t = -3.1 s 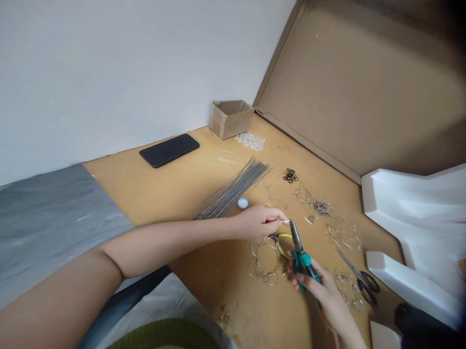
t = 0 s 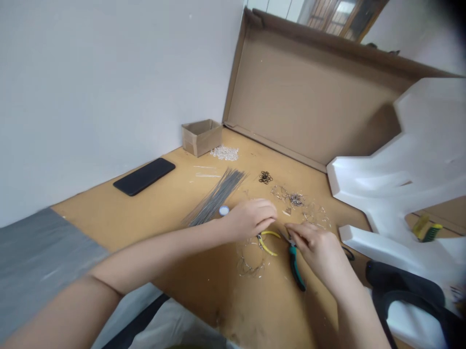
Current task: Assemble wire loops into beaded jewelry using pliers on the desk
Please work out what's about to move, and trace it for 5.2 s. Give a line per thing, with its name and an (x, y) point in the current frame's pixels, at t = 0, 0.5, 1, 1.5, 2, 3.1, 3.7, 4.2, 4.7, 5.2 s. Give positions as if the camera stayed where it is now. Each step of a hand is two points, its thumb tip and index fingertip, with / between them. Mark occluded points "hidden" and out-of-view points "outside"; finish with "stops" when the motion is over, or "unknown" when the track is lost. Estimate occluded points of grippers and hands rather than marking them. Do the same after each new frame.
teal-handled long-nose pliers: (293, 254) (293, 254) (293, 254) (293, 254) (293, 254) (293, 254) (298, 249) (309, 231) (301, 221) (301, 222)
short silver wire piece: (279, 222) (293, 214) (297, 215) (304, 217) (303, 216) (300, 213) (289, 200) (285, 188) (281, 184) (273, 184)
left hand: (275, 220)/(276, 224) (286, 221)/(281, 225) (298, 219)/(291, 218) (302, 219)/(297, 222) (295, 221)/(288, 222) (298, 209)/(290, 210) (294, 197)/(284, 196) (288, 181)/(280, 182) (286, 179)/(279, 179) (284, 178)/(280, 180)
right hand: (292, 230)/(283, 228) (293, 224)/(290, 230) (299, 218)/(291, 228) (303, 224)/(300, 235) (308, 220)/(303, 224) (305, 222)/(301, 212) (303, 267)/(301, 241) (319, 241)/(294, 232) (310, 230)/(291, 228) (311, 231)/(293, 229)

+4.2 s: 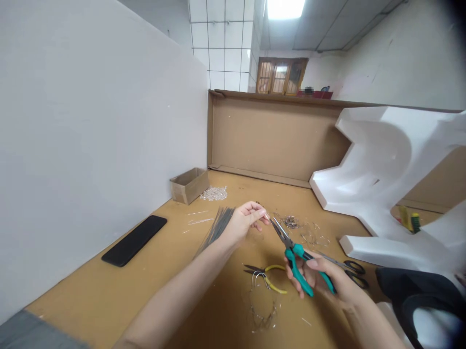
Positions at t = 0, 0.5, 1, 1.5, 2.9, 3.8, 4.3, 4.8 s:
teal-handled long-nose pliers: (296, 254) (291, 247) (292, 248) (289, 247) (302, 234) (304, 236) stops
short silver wire piece: (268, 217) (263, 214) (257, 216) (256, 216) (284, 237) (288, 240) (290, 245) (292, 251)
left hand: (267, 211)/(263, 212) (266, 209)/(262, 210) (264, 209)/(262, 210) (262, 208)/(258, 210) (280, 241)/(280, 242) (282, 244)/(282, 251) (292, 246)/(285, 249) (298, 251)/(291, 252)
right hand: (309, 261)/(288, 258) (301, 252)/(285, 255) (302, 252)/(288, 255) (293, 253)/(285, 252) (290, 246)/(291, 238) (289, 249)/(292, 239) (292, 251)/(292, 239) (290, 255)/(291, 244)

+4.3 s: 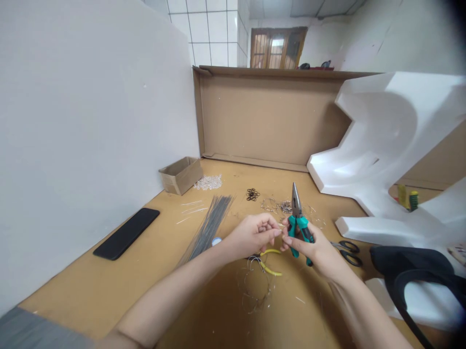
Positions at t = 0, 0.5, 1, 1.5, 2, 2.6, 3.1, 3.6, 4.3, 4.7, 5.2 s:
teal-handled long-nose pliers: (298, 222) (297, 223) (298, 230) (303, 220) (302, 219) (303, 220) (303, 223) (304, 225) (303, 227) (303, 227) (318, 237)
short silver wire piece: (282, 232) (283, 237) (261, 212) (256, 215) (258, 222) (259, 226) (259, 229) (260, 230) (260, 231) (264, 231) (271, 233)
left hand: (284, 232)/(276, 235) (289, 237)/(283, 239) (260, 209)/(255, 210) (256, 211)/(252, 213) (261, 219)/(255, 219) (262, 224)/(256, 225) (264, 228)/(258, 228) (264, 229)/(257, 229) (265, 231)/(258, 231) (268, 231)/(261, 230) (269, 230)/(267, 235)
right hand: (283, 238)/(285, 225) (281, 242)/(283, 230) (300, 235)/(297, 218) (308, 217)/(303, 205) (310, 213)/(303, 205) (315, 215)/(304, 207) (317, 216)/(303, 210) (318, 217)/(304, 211) (320, 218)/(303, 213) (319, 221)/(305, 217) (333, 244)/(324, 240)

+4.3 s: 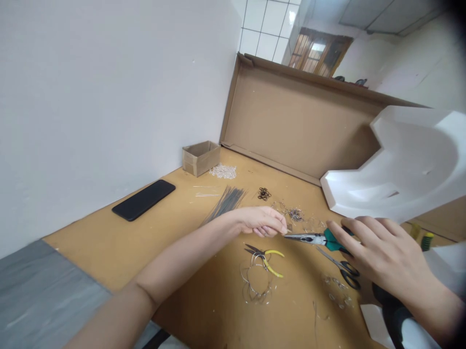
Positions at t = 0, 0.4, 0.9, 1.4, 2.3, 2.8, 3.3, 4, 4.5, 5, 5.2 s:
teal-handled long-nose pliers: (329, 240) (328, 241) (336, 253) (333, 251) (334, 256) (327, 258) (300, 269) (303, 273) stops
short silver wire piece: (285, 234) (286, 233) (293, 238) (291, 234) (294, 233) (290, 230) (293, 237) (296, 233) (295, 233) (303, 220) (302, 221)
left hand: (292, 235)/(282, 232) (291, 235)/(283, 233) (292, 235)/(288, 239) (290, 230)/(286, 234) (292, 231)/(288, 233) (295, 221)/(290, 226) (296, 232)/(290, 240) (299, 236)/(292, 241) (296, 237)/(295, 237) (294, 228)/(294, 230) (293, 231)/(295, 235)
right hand: (347, 236)/(329, 227) (344, 239)/(329, 231) (351, 264)/(341, 258) (347, 263)/(344, 259) (346, 266)/(349, 267) (329, 266)/(334, 267) (299, 272)/(306, 269) (300, 234)/(294, 226) (292, 237)/(287, 225) (309, 225)/(307, 220) (310, 227)/(307, 223)

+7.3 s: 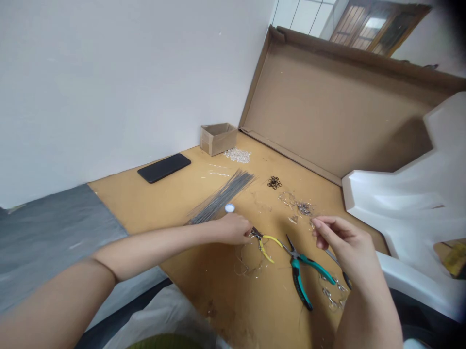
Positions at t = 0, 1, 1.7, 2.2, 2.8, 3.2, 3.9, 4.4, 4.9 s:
short silver wire piece: (312, 221) (319, 226) (311, 228) (306, 231) (317, 233) (320, 232) (332, 225) (336, 227) (343, 225)
linked silver wire hoops: (250, 254) (294, 245) (294, 227) (293, 235) (297, 238) (301, 236) (301, 234) (297, 229) (300, 230)
left hand: (250, 240)/(244, 240) (294, 219)/(292, 222) (309, 209)/(306, 206) (307, 231)/(305, 228) (309, 222)/(306, 222) (312, 212)/(310, 220) (309, 218)/(305, 220) (310, 210)/(300, 218) (310, 205)/(305, 216)
right hand: (314, 222)/(313, 224) (326, 232)/(324, 236) (314, 229)/(313, 236) (308, 232)/(309, 240) (320, 235)/(320, 242) (321, 233)/(320, 241) (334, 226)/(332, 228) (336, 229)/(335, 232) (346, 228)/(344, 232)

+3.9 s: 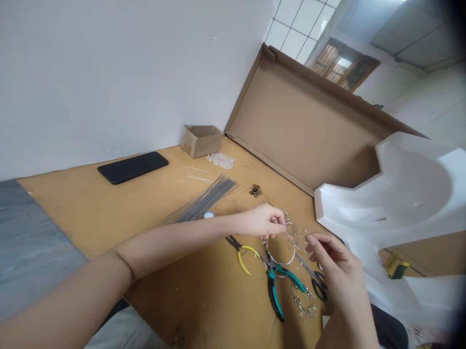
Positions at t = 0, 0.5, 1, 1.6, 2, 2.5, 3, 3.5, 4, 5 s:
short silver wire piece: (307, 238) (310, 239) (316, 238) (323, 230) (299, 235) (300, 236) (301, 236) (299, 238) (305, 228) (298, 228)
linked silver wire hoops: (280, 246) (277, 242) (280, 243) (278, 240) (279, 240) (280, 239) (282, 237) (282, 235) (284, 235) (278, 236)
left hand: (287, 230)/(283, 232) (289, 223)/(279, 230) (289, 218)/(284, 229) (282, 220)/(278, 222) (285, 217)/(280, 220) (284, 217)/(281, 220) (287, 214)/(283, 217) (286, 212)/(282, 215) (286, 215)/(283, 218) (283, 215)/(285, 218)
right hand: (309, 239)/(306, 240) (311, 242)/(309, 245) (318, 241)/(316, 245) (326, 236)/(321, 231) (300, 238)/(298, 242) (302, 238)/(301, 245) (303, 238)/(302, 240) (301, 240)/(301, 235) (306, 234)/(306, 227) (304, 235)/(298, 228)

